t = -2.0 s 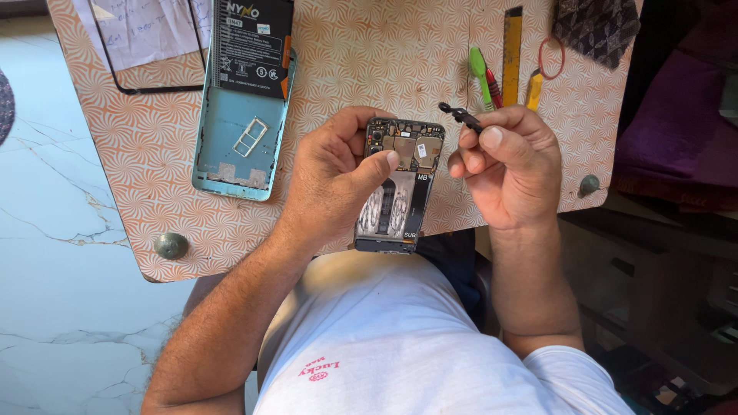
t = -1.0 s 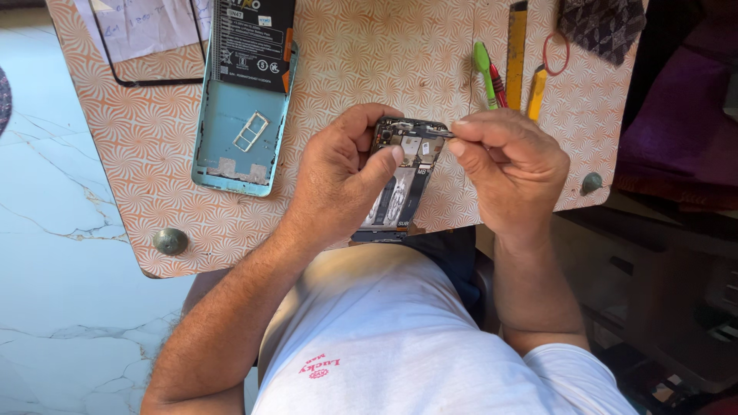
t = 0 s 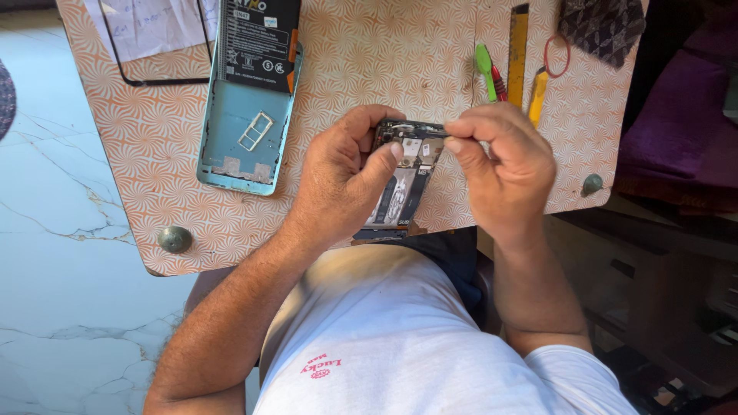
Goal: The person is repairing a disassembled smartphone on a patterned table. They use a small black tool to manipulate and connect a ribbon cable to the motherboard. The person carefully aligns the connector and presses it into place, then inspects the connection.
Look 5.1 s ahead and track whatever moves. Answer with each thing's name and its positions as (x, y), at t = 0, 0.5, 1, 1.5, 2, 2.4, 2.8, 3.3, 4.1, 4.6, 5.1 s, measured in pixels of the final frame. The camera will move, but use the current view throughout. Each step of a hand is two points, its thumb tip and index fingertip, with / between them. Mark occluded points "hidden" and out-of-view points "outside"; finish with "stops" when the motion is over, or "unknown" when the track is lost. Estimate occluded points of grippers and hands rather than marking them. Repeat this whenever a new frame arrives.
opened smartphone chassis: (400, 178) (398, 178) (398, 179) (400, 180) (406, 179) (423, 172) (434, 168) (428, 175) (429, 178) (433, 185) (435, 192)
small black plastic motherboard cover: (416, 130) (414, 131) (413, 131) (416, 133) (424, 135) (432, 145) (438, 157) (435, 164) (433, 169) (434, 176) (434, 185)
left hand: (397, 149)/(402, 121) (400, 151)/(406, 123) (395, 133)/(404, 129) (394, 135)/(404, 131) (398, 137)/(409, 131) (415, 155)/(420, 137) (430, 172)/(428, 146) (431, 189)/(428, 150) (423, 182)/(426, 157) (426, 197)/(423, 166) (428, 202)/(425, 174)
right hand: (446, 139)/(457, 126) (438, 145)/(447, 130) (437, 142)/(442, 126) (437, 142)/(442, 126) (454, 145)/(447, 119) (456, 155)/(456, 136) (463, 166)/(467, 137) (458, 172)/(468, 150) (454, 178)/(465, 151) (448, 187)/(466, 163) (452, 192)/(468, 166)

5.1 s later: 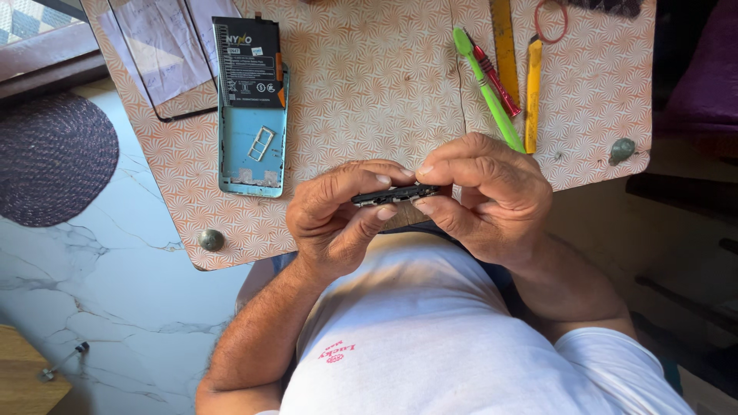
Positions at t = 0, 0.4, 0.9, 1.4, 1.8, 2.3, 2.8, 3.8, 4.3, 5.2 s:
left hand: (395, 211)/(389, 185) (403, 224)/(391, 192) (400, 228)/(393, 196) (405, 225)/(396, 200) (402, 224)/(394, 194) (409, 221)/(397, 191) (413, 217)/(403, 187) (406, 219)/(401, 181) (408, 212)/(403, 176) (409, 206)/(404, 179)
right hand: (420, 198)/(431, 172) (427, 209)/(434, 184) (434, 208)/(446, 179) (433, 209)/(443, 185) (436, 208)/(445, 179) (435, 206)/(448, 178) (429, 203)/(443, 181) (427, 209)/(433, 197) (430, 199)/(438, 185) (432, 189)/(439, 169)

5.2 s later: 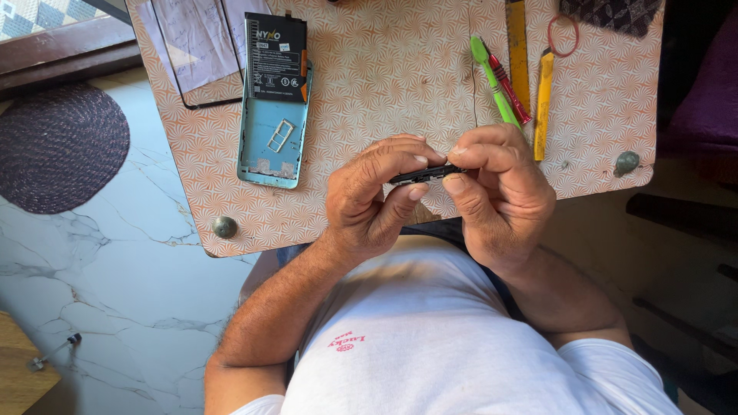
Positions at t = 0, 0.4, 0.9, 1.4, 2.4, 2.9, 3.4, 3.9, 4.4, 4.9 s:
left hand: (430, 190)/(426, 164) (431, 189)/(425, 165) (431, 187)/(425, 163) (421, 184)/(418, 157) (430, 192)/(422, 161) (433, 193)/(425, 171) (427, 188)/(421, 167) (427, 200)/(418, 171) (436, 201)/(423, 177) (439, 203)/(423, 176)
right hand: (452, 177)/(460, 156) (440, 187)/(453, 153) (434, 181)/(450, 159) (435, 184)/(450, 148) (442, 184)/(451, 159) (439, 185)/(452, 160) (439, 188)/(456, 156) (444, 194)/(455, 167) stops

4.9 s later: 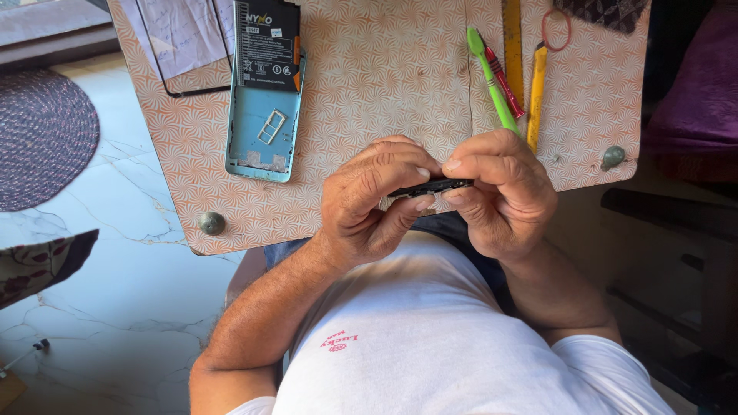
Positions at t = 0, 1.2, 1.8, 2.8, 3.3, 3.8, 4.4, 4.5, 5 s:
opened smartphone chassis: (432, 191) (431, 189) (430, 190) (419, 179) (424, 185) (422, 190) (417, 193) (416, 194) (417, 180)
small black plastic motherboard cover: (432, 186) (431, 184) (431, 185) (423, 167) (427, 179) (426, 184) (418, 187) (416, 189) (413, 156)
left hand: (441, 207)/(426, 179) (431, 203)/(423, 175) (436, 200)/(423, 176) (418, 177)/(420, 152) (422, 191)/(417, 171) (422, 196)/(418, 173) (412, 197)/(408, 177) (408, 196)/(409, 180) (409, 171)/(415, 145)
right hand: (450, 195)/(456, 167) (446, 190)/(458, 163) (438, 193)/(450, 170) (437, 170)/(444, 156) (431, 185)/(441, 167) (433, 191)/(440, 172) (433, 193)/(440, 169) (433, 193)/(439, 172) (444, 162)/(455, 144)

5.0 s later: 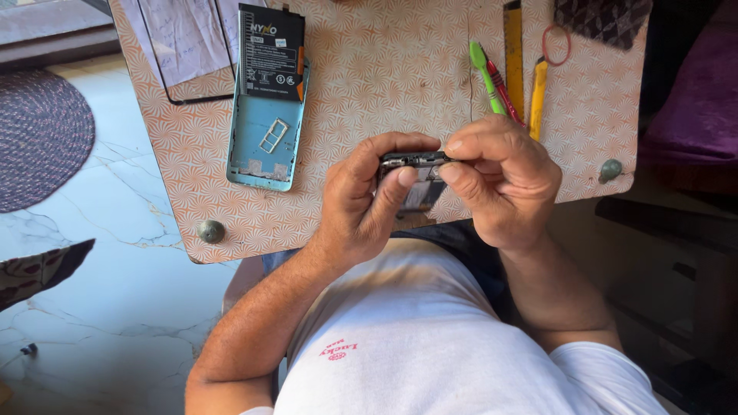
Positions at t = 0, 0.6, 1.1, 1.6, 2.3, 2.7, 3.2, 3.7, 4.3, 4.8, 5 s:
opened smartphone chassis: (420, 182) (410, 200) (403, 203) (398, 216) (406, 221) (408, 219) (413, 220) (417, 220) (421, 220) (407, 217) (401, 215)
small black plastic motherboard cover: (416, 158) (411, 164) (405, 187) (407, 202) (422, 179) (418, 181) (417, 188) (419, 193) (422, 189) (438, 178) (434, 174)
left hand: (413, 173)/(419, 147) (413, 176)/(417, 161) (413, 201)/(414, 175) (406, 198)/(409, 177) (391, 204)/(412, 192) (395, 200)/(414, 192) (401, 208)/(412, 204) (413, 216)/(415, 211) (416, 225)/(420, 203) (402, 203)/(407, 189) (399, 194)/(404, 179)
right hand: (448, 165)/(459, 147) (441, 164)/(445, 156) (417, 190)/(428, 177) (420, 193)/(429, 185) (424, 203)/(429, 186) (418, 205)/(428, 190) (417, 209)/(426, 198) (423, 220)/(431, 203) (428, 213)/(435, 197) (450, 179)/(450, 163) (442, 182)/(440, 161)

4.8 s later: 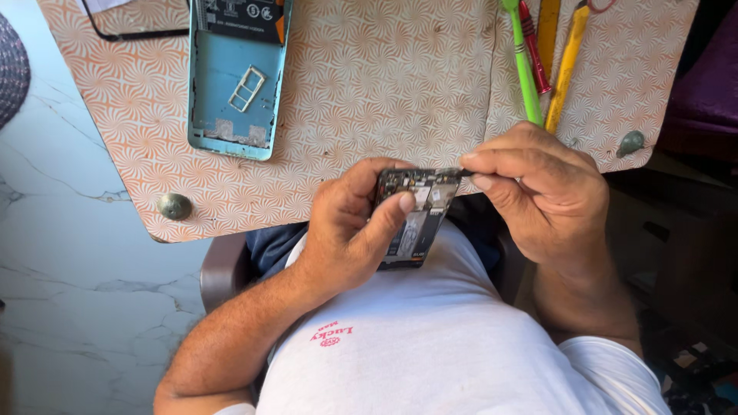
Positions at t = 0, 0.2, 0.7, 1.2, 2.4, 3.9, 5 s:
small black plastic motherboard cover: (454, 173) (450, 167) (430, 168) (418, 170) (417, 171) (440, 145) (440, 151)
left hand: (408, 199)/(413, 181) (405, 190)/(411, 168) (404, 185)/(411, 165) (410, 189)/(413, 165) (411, 188)/(420, 167) (397, 173)/(414, 158) (397, 174)/(411, 157)
right hand: (469, 175)/(472, 156) (458, 176)/(460, 153) (439, 187)/(453, 160) (423, 182)/(427, 152) (432, 174)/(434, 157) (457, 156)/(465, 140) (450, 172)/(454, 146)

